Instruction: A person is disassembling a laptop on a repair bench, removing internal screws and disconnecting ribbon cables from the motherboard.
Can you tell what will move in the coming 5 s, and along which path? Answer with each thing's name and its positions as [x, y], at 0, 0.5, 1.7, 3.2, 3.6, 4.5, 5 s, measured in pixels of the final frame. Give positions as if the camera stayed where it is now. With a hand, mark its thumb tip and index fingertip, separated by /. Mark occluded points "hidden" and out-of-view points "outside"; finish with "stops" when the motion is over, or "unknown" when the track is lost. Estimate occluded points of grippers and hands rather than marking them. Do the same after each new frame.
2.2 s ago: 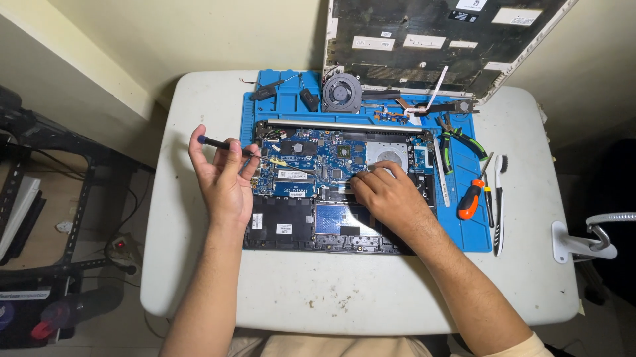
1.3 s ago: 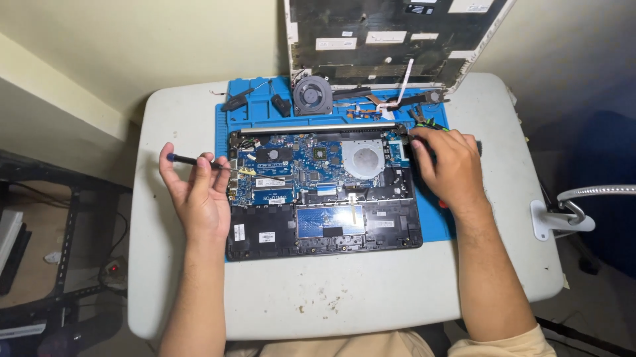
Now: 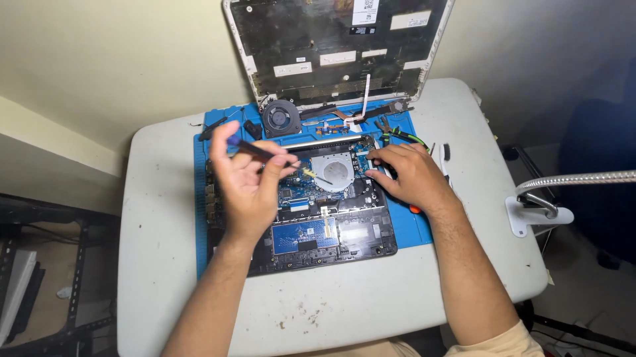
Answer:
black precision screwdriver with blue cap: [278, 161] [348, 135] [362, 129] [361, 126] [363, 125] [365, 123] [368, 119]
left hand: [280, 155]/[232, 122] [353, 134]/[342, 96] [363, 132]/[373, 98] [377, 128]/[368, 85] [376, 130]/[374, 89] [383, 126]/[376, 83] [373, 120]/[376, 82]

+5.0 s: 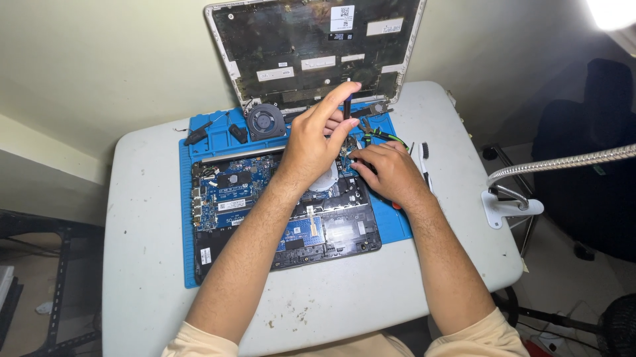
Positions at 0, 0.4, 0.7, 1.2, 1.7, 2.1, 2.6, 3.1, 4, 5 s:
black precision screwdriver with blue cap: [347, 119] [308, 119] [265, 148] [265, 159] [266, 161] [272, 163] [279, 168] [287, 171] [264, 152] [332, 117]
left hand: [352, 119]/[353, 83] [316, 113]/[292, 82] [239, 135]/[206, 129] [240, 149]/[209, 142] [244, 151]/[212, 143] [248, 153]/[221, 148] [261, 158]/[232, 152] [272, 162]/[240, 152] [251, 144]/[214, 129] [328, 108]/[331, 79]
right hand: [353, 165]/[350, 156] [356, 159]/[354, 151] [341, 161]/[340, 149] [326, 168]/[326, 166] [327, 170]/[326, 169] [328, 169]/[325, 172] [324, 173]/[325, 174] [320, 175]/[317, 174] [368, 142]/[364, 134] [356, 160]/[348, 151]

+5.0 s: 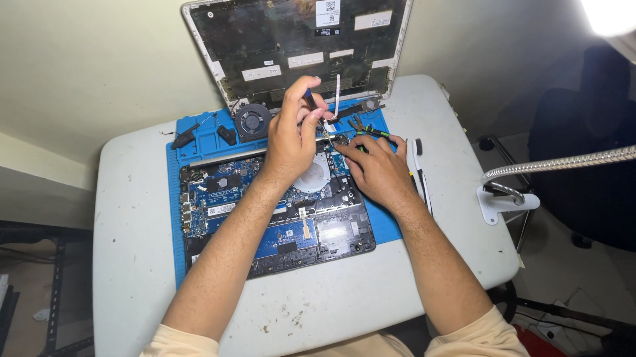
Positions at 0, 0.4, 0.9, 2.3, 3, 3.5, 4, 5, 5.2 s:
black precision screwdriver with blue cap: [319, 118] [332, 116] [331, 104] [330, 102] [336, 105] [333, 106] [323, 116] [227, 176] [230, 176]
left hand: [315, 109]/[317, 79] [334, 108]/[344, 79] [344, 101]/[339, 66] [341, 102]/[338, 68] [351, 108]/[348, 66] [349, 112]/[343, 67] [334, 110]/[318, 73] [200, 167]/[168, 160] [200, 167]/[171, 161]
right hand: [348, 160]/[339, 151] [347, 161]/[338, 152] [347, 162]/[339, 155] [346, 166]/[343, 157] [346, 164]/[343, 155] [346, 164]/[342, 156] [345, 164]/[342, 156] [336, 150]/[339, 148] [336, 147]/[337, 148]

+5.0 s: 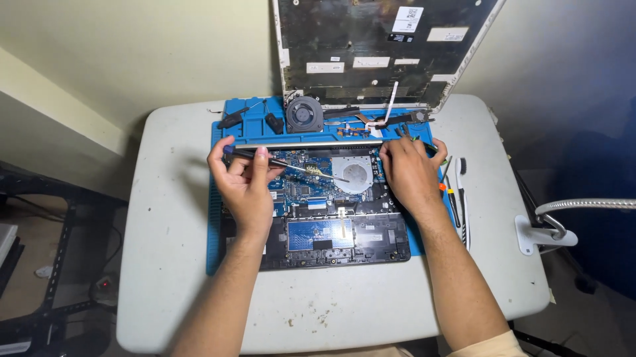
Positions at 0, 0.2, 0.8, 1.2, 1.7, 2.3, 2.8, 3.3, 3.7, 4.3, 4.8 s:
black precision screwdriver with blue cap: [283, 165] [286, 165] [305, 174] [310, 177] [311, 175] [314, 175] [310, 173] [310, 174] [311, 175] [239, 146] [305, 168]
left hand: [260, 151]/[229, 139] [260, 152]/[231, 141] [287, 160]/[260, 144] [298, 164]/[271, 147] [297, 164]/[271, 148] [301, 165]/[276, 148] [297, 163]/[271, 147] [297, 163]/[272, 147] [300, 165]/[273, 147] [209, 144]/[192, 143] [288, 155]/[262, 133]
right hand: [384, 156]/[387, 154] [385, 153]/[387, 154] [366, 173]/[369, 175] [360, 184]/[366, 178] [346, 192]/[354, 176] [346, 194]/[352, 178] [347, 190]/[353, 174] [351, 191]/[362, 177] [352, 192]/[365, 177] [400, 158]/[384, 157] [372, 203]/[373, 182]

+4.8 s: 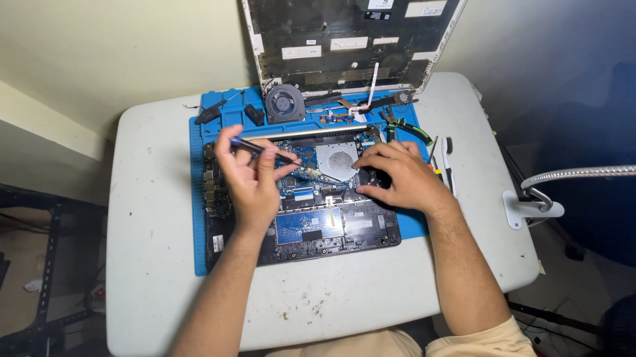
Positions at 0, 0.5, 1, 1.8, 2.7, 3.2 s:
black precision screwdriver with blue cap: [284, 160] [332, 156] [373, 156] [382, 150] [367, 149] [372, 145]
left hand: [265, 148]/[236, 126] [326, 147]/[317, 123] [372, 149]/[396, 120] [382, 145]/[408, 114] [382, 146]/[383, 114] [381, 146]/[387, 116]
right hand: [358, 190]/[358, 169] [360, 193]/[358, 178] [360, 194]/[356, 180] [361, 193]/[366, 181] [358, 194]/[359, 180] [359, 193]/[359, 180]

